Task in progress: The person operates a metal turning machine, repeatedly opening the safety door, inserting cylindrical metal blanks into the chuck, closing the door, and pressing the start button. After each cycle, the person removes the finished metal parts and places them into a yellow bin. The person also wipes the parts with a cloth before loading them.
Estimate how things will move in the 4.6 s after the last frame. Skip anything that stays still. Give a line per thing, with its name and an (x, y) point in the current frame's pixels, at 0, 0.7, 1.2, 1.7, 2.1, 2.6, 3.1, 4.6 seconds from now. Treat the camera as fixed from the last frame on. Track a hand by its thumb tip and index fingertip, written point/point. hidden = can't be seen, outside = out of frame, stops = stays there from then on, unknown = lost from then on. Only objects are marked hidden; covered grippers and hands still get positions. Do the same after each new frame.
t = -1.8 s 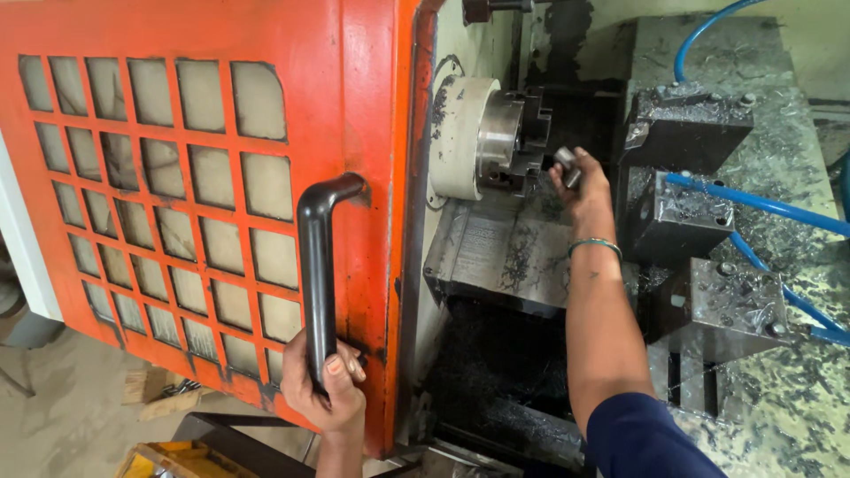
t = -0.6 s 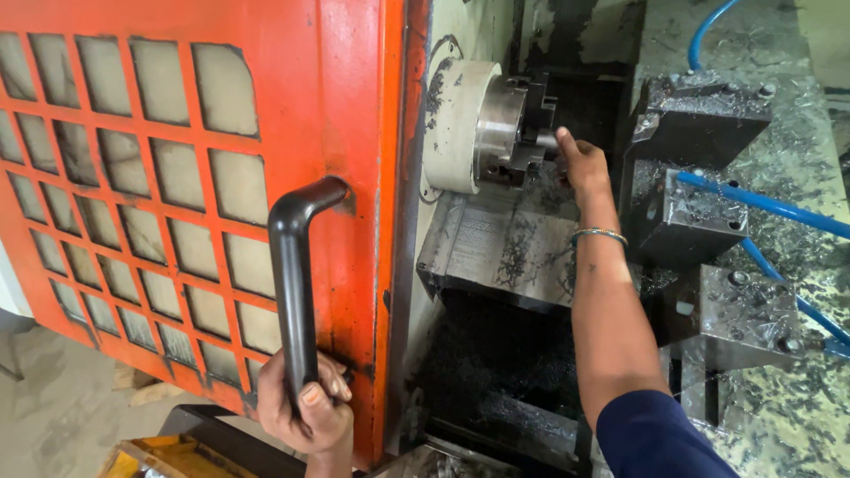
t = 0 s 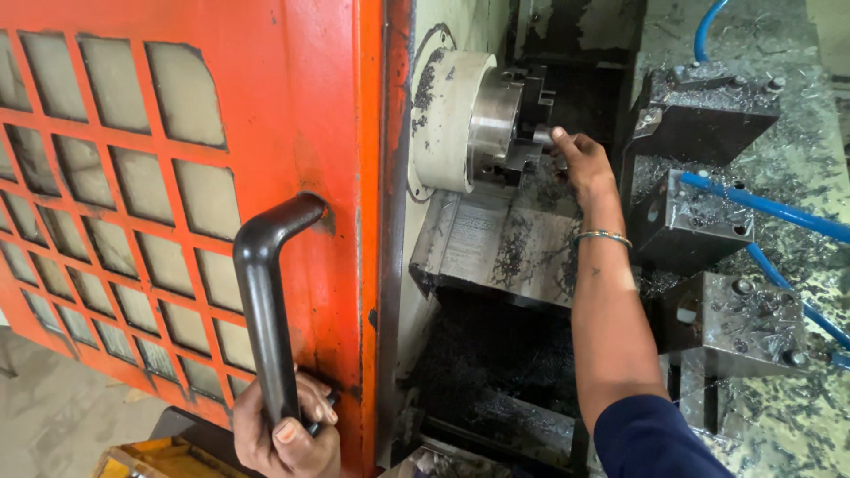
orange sliding safety door with black handle: (159, 212) (160, 216) (161, 218) (187, 211) (211, 185) (327, 175) (445, 164) (529, 308)
cylindrical metal blank: (542, 135) (540, 133) (539, 133) (540, 138) (537, 177) (537, 177) hidden hidden
right hand: (556, 128)/(554, 149) (554, 129)/(552, 148) (552, 129)/(551, 147) (548, 133)/(548, 135) (559, 165)/(567, 162) (650, 475)/(639, 457) unknown

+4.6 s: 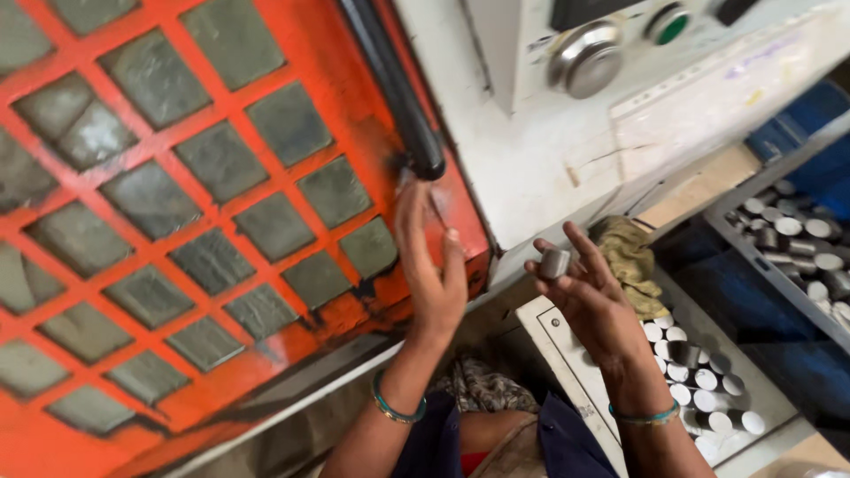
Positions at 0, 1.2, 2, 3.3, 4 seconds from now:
shiny machined metal cylinder: (554, 263) (316, 453) outside hidden hidden
left hand: (451, 229)/(421, 187) outside/(280, 464) outside outside outside
right hand: (562, 284)/(564, 232) (329, 450)/(312, 412) outside outside outside

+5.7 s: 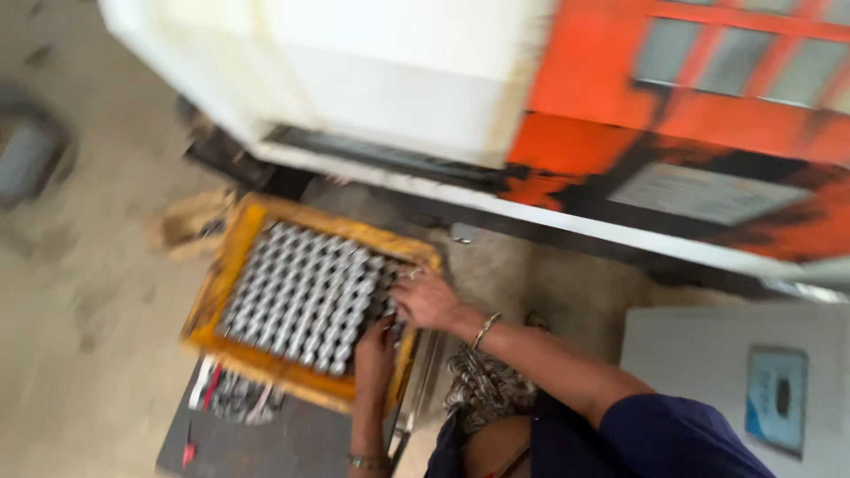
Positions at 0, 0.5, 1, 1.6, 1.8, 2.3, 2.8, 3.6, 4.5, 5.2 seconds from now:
left hand: (391, 327)/(392, 313) (460, 276)/(466, 258) (681, 311)/(696, 299) (847, 353)/outside outside outside outside outside outside outside
right hand: (394, 307)/(387, 294) (490, 265)/(494, 235) outside outside outside outside outside outside outside outside

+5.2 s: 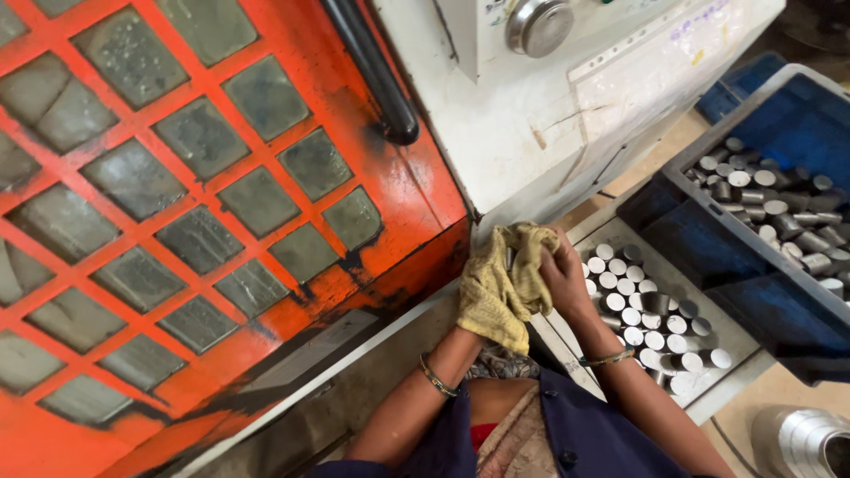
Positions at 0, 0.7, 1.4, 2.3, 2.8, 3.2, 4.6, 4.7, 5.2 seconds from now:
yellow wiping cloth: (505, 281) (522, 271) (506, 276) (494, 286) (510, 286) (517, 282) (519, 273) (518, 271) (509, 269)
cylindrical metal blank: (510, 259) (525, 264) (540, 270) hidden hidden hidden hidden hidden hidden
left hand: (525, 268)/(518, 245) (548, 279)/(529, 244) (524, 275)/(518, 258) (524, 275)/(519, 259) (542, 268)/(532, 250) (542, 254)/(535, 236) (546, 280)/(547, 247) (549, 283)/(552, 246) (544, 262)/(541, 236)
right hand: (533, 244)/(526, 234) (588, 224)/(595, 195) (537, 271)/(534, 255) (634, 182)/(634, 178) (730, 181)/(717, 167) (730, 184)/(739, 180) (562, 217)/(545, 211) (563, 213)/(543, 212) (560, 226)/(555, 219)

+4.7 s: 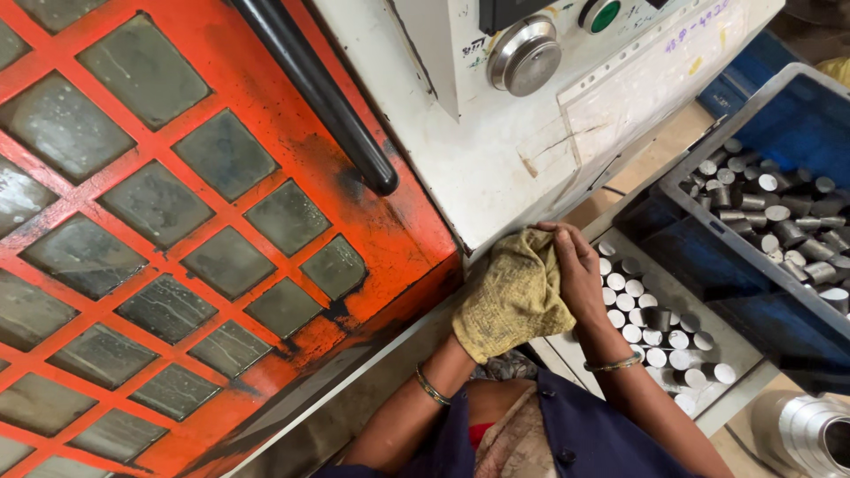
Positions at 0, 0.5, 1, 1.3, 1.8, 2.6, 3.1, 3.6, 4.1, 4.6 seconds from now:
yellow wiping cloth: (515, 292) (506, 290) (500, 292) (499, 291) (498, 298) (499, 310) (506, 304) (508, 301) (509, 306) (507, 308)
cylindrical metal blank: hidden hidden hidden (533, 267) (560, 276) (543, 293) (608, 320) hidden hidden hidden
left hand: (548, 302)/(549, 264) (542, 281)/(537, 254) (529, 281)/(524, 254) (538, 287)/(528, 251) (546, 300)/(538, 262) (546, 295)/(534, 280) (548, 303)/(537, 287) (546, 303)/(538, 284) (542, 309)/(537, 288) (547, 310)/(541, 295)
right hand: (560, 232)/(539, 229) (556, 244)/(552, 237) (541, 279)/(535, 246) (543, 284)/(531, 254) (572, 288)/(558, 254) (537, 307)/(539, 280) (599, 327)/(606, 309) (591, 327)/(594, 308) (609, 356)/(608, 337) (607, 345)/(610, 339)

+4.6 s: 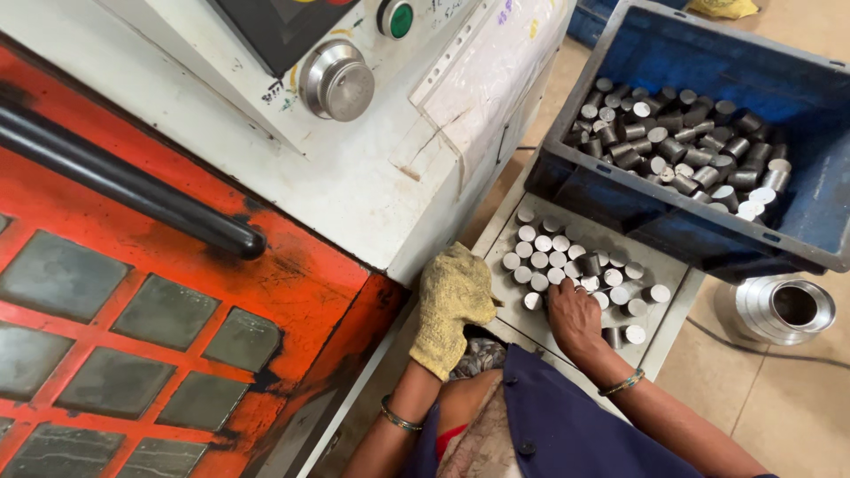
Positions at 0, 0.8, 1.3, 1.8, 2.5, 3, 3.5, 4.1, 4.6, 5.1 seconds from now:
orange sliding safety door with black handle: (139, 305) (139, 305) (139, 305) (139, 305) (139, 305) (139, 305) (139, 305) (139, 305) (139, 305) outside
yellow wiping cloth: (452, 303) (457, 305) (452, 310) (439, 330) outside outside outside (507, 335) (524, 357) (524, 357)
cylindrical metal blank: hidden hidden hidden hidden (367, 394) (319, 463) (385, 374) (608, 247) (480, 240) (405, 361)
left hand: (488, 292)/(478, 280) (476, 282)/(474, 270) (437, 286)/(449, 267) (432, 294)/(440, 269) (339, 398)/(352, 387) (303, 451)/(313, 433) (363, 407)/(367, 377) (531, 292)/(537, 283) (185, 234)/(116, 227) (241, 133)/(244, 118)
right hand: (558, 301)/(559, 295) (631, 121)/(644, 108) (580, 138)/(591, 121) (583, 106)/(592, 94) (387, 371)/(375, 353) (340, 416)/(336, 398) (379, 385)/(377, 367) (589, 266)/(598, 235) (475, 261)/(460, 227) (419, 379)/(396, 336)

